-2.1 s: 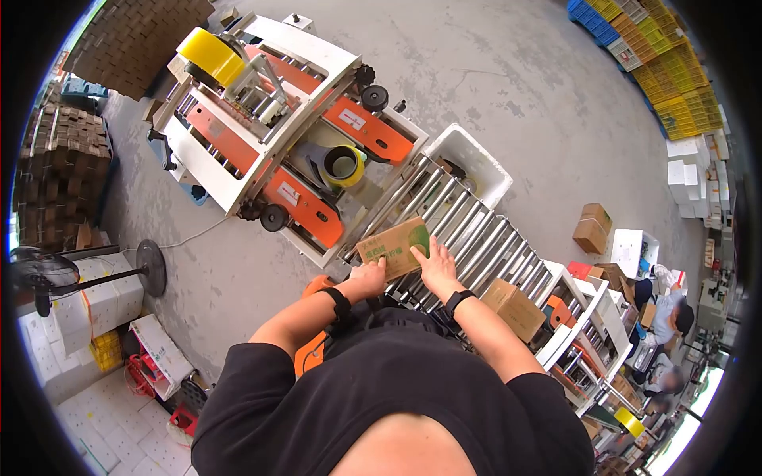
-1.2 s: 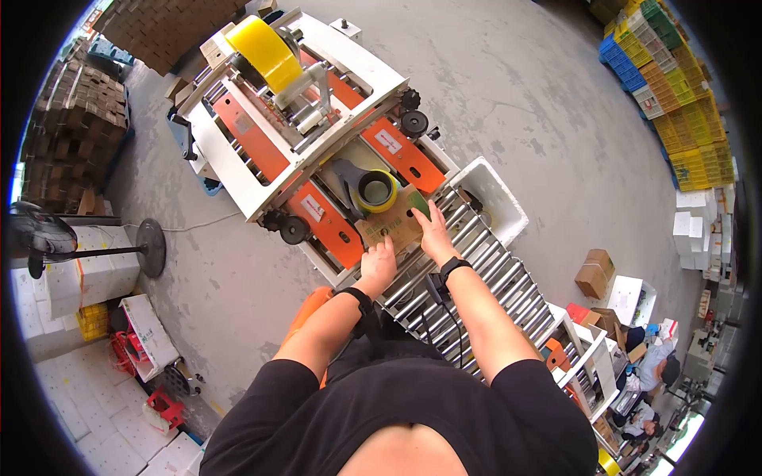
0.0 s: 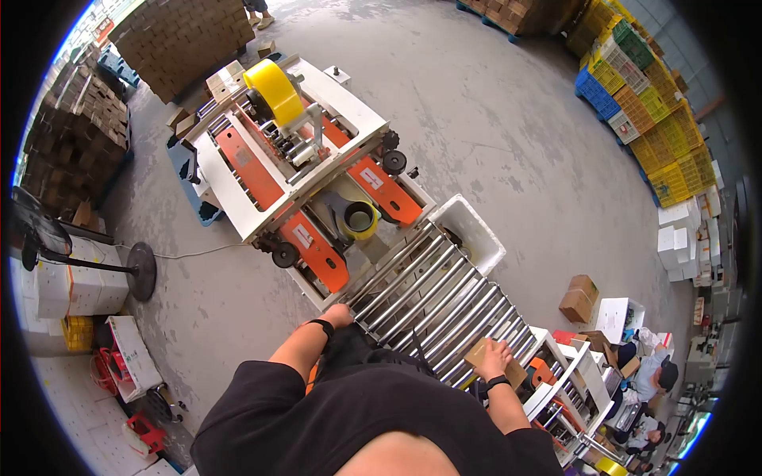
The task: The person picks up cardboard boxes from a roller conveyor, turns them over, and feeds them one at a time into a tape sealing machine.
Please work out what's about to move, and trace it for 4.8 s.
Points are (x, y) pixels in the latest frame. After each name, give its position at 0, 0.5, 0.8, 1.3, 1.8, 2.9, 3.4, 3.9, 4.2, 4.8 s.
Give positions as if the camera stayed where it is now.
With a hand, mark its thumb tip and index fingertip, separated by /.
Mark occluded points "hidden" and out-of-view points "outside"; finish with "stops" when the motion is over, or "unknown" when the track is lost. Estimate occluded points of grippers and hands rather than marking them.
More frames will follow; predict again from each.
small cardboard box with green print: (494, 363) (439, 310) (430, 280) (429, 278) (413, 275) (369, 250) hidden hidden hidden hidden
small cardboard box with green print: hidden hidden hidden hidden hidden hidden (511, 381) (511, 382) (510, 379) (448, 343)
left hand: (351, 319)/(347, 313) (351, 318)/(350, 309) (390, 319)/(401, 298) (406, 299)/(415, 279) (394, 292)/(400, 279) (370, 302)/(372, 288) (340, 323)/(337, 322) (355, 317)/(356, 311) (345, 316)/(345, 314) (356, 321)/(353, 315)
right hand: (474, 370)/(490, 338) (424, 309)/(416, 291) (459, 316)/(458, 291) (440, 312)/(448, 284) (427, 301)/(433, 274) (405, 281)/(406, 262) (442, 377)/(445, 372) (483, 387)/(510, 366) (499, 386)/(509, 365) (420, 351)/(420, 318)

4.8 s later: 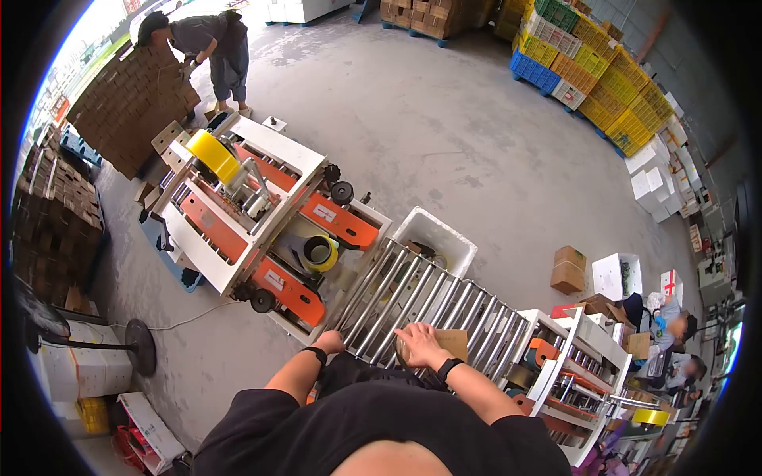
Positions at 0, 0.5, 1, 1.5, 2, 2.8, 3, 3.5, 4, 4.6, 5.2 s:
small cardboard box with green print: (433, 347) (408, 306) (411, 304) (386, 305) (368, 295) hidden hidden hidden hidden hidden hidden
left hand: (343, 348)/(339, 344) (346, 336)/(349, 317) (386, 318)/(397, 300) (371, 322)/(372, 317) (358, 326)/(356, 303) (347, 340)/(344, 334) (348, 340)/(341, 335) (380, 329)/(373, 326) (379, 327)/(372, 324) (376, 325)/(369, 322) (363, 321)/(357, 318)
right hand: (407, 361)/(399, 330) (436, 316)/(430, 295) (424, 329)/(426, 309) (401, 322)/(401, 302) (384, 309)/(383, 288) (422, 342)/(423, 336) (449, 382)/(451, 380) (447, 378)/(448, 379) (447, 371)/(449, 372) stops

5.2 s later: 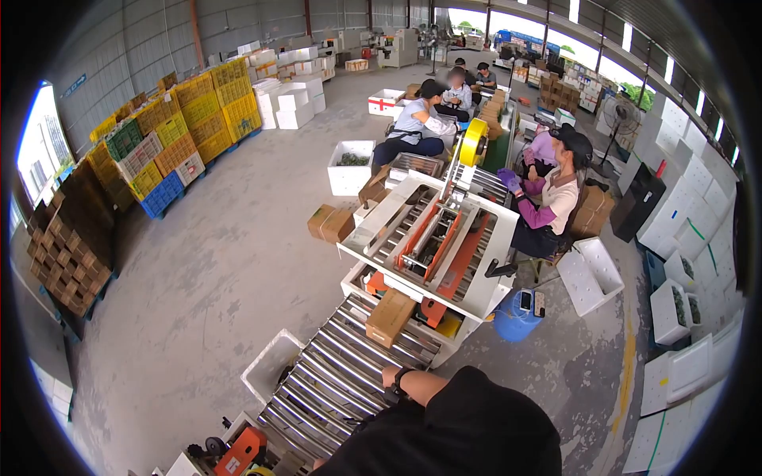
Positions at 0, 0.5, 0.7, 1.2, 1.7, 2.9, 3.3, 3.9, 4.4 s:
small cardboard box with green print: (391, 317) (391, 317) (391, 317) (391, 317) (349, 367) (328, 423) (324, 423) (316, 432) (315, 433)
left hand: (335, 451)/(333, 455) (336, 453)/(335, 457) (336, 456)/(334, 459) (336, 460)/(334, 462) (337, 460)/(337, 463) (334, 443)/(323, 435) (353, 442)/(336, 435) (345, 458)/(326, 446) (338, 453)/(323, 442)
right hand: (384, 386)/(388, 382) (384, 386)/(388, 382) (384, 387)/(387, 382) (382, 390)/(379, 385) (352, 375)/(354, 374) (335, 404)/(327, 402) (345, 413)/(333, 414) (346, 421)/(326, 419) (340, 425)/(318, 415)

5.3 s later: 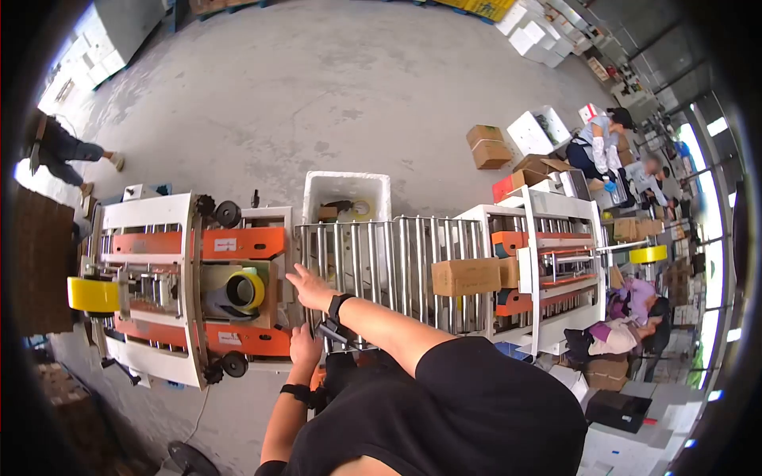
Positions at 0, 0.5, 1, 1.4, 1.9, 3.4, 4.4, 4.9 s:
small cardboard box with green print: (466, 277) (425, 279) (362, 304) (348, 320) (351, 316) (355, 300) hidden hidden
small cardboard box with green print: (510, 273) (510, 273) (510, 273) (510, 273) (510, 273) (510, 273) (450, 277) (410, 281)
left hand: (318, 337)/(307, 327) (326, 333)/(319, 323) (339, 328)/(330, 314) (343, 346)/(340, 315) (350, 340)/(354, 314) (346, 331)/(341, 315) (334, 340)/(328, 333) (342, 328)/(336, 312)
right hand: (305, 293)/(292, 274) (452, 311)/(449, 269) (395, 322)/(373, 287) (387, 317)/(380, 309) (384, 319)/(378, 307) (385, 311)/(373, 299) (423, 297)/(428, 265) (413, 295)/(404, 259)

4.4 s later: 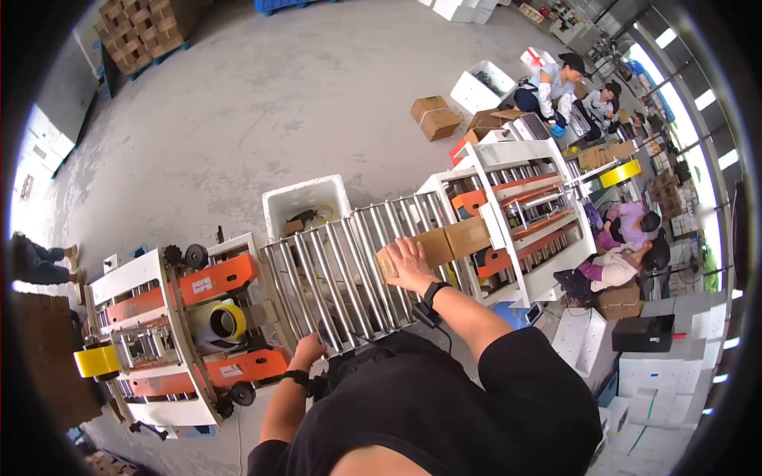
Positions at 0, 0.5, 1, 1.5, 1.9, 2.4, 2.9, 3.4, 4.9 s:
small cardboard box with green print: (413, 255) (359, 269) (333, 302) (333, 298) (333, 300) (325, 296) (277, 313) hidden hidden
small cardboard box with green print: (468, 237) (468, 237) (468, 237) (468, 237) (468, 237) (468, 237) (468, 237) (468, 237) (345, 281)
left hand: (324, 346)/(317, 340) (326, 333)/(317, 319) (333, 338)/(326, 311) (331, 327)/(326, 308) (332, 327)/(324, 307) (321, 325)/(315, 315) (297, 336)/(277, 334) (311, 342)/(303, 338) (337, 325)/(332, 300)
right hand: (392, 282)/(387, 249) (382, 282)/(361, 250) (355, 302)/(350, 296) (359, 309)/(355, 297) (361, 311)/(358, 299) (342, 293)/(335, 285) (285, 306)/(267, 303) (349, 286)/(339, 261) (372, 289)/(362, 274)

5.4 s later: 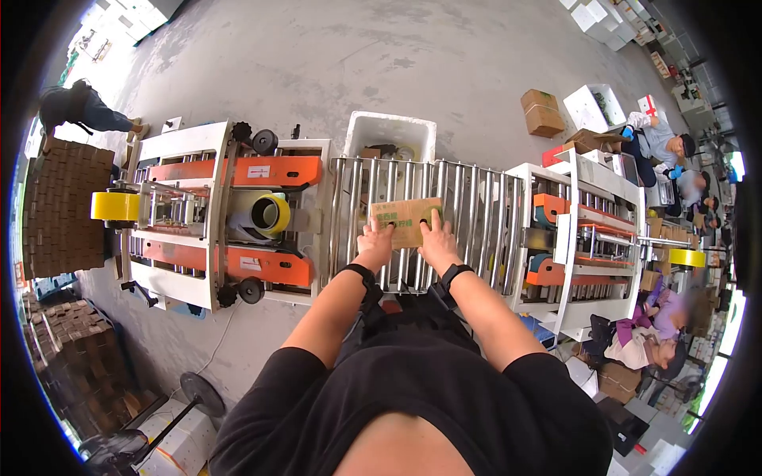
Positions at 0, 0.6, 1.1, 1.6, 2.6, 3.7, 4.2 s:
small cardboard box with green print: (406, 223) (333, 232) (292, 219) hidden hidden hidden hidden
small cardboard box with green print: hidden hidden hidden hidden (533, 240) (462, 242) (408, 216)
left hand: (384, 247)/(390, 227) (345, 268)/(329, 254) (337, 276)/(332, 261) (333, 287)/(329, 281) (331, 282)/(330, 287) (344, 268)/(344, 265) (362, 258)/(365, 237)
right hand: (423, 248)/(425, 225) (361, 233)/(341, 218) (344, 235)/(336, 218) (464, 287)/(467, 285) (485, 257)/(495, 239) (446, 257)/(451, 215) (435, 218)/(428, 210)

